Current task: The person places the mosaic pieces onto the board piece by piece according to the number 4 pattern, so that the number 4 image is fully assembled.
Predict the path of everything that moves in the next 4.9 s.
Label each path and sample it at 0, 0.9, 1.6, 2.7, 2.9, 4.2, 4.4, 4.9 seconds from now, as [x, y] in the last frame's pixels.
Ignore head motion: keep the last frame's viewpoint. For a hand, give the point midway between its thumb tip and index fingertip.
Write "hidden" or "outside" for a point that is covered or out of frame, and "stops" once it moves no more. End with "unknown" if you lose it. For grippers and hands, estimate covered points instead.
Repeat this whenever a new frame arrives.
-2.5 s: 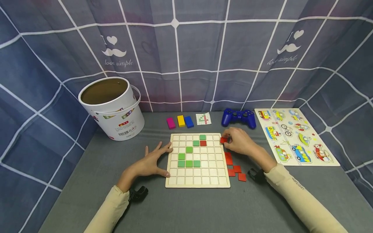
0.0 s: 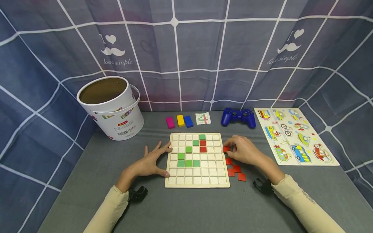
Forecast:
red square mosaic tile: [226, 149] [204, 156] stops
red square mosaic tile: [229, 162] hidden hidden [223, 156] [215, 160] [205, 163] stops
right hand: [225, 151] [204, 158] [221, 158] [221, 159] [214, 163] [231, 166] [235, 166] [237, 166]

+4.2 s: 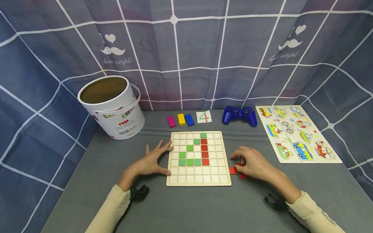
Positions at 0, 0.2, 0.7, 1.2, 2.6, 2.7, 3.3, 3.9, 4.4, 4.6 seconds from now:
red square mosaic tile: [240, 166] [238, 167] [240, 162] [226, 163] [206, 169] stops
red square mosaic tile: [233, 170] [233, 170] [233, 170] [233, 170] [233, 170] [233, 170] [233, 165] [227, 165] [212, 176] [208, 177]
right hand: [232, 165] [236, 164] [238, 164] [223, 165] [222, 171] [226, 172] [233, 168] [225, 168] [211, 179] [208, 180]

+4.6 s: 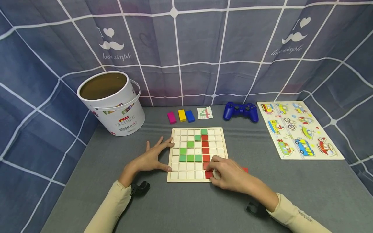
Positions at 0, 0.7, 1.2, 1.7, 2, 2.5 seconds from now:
right hand: [208, 177] [217, 177] [238, 174] [242, 169] [243, 169] unknown

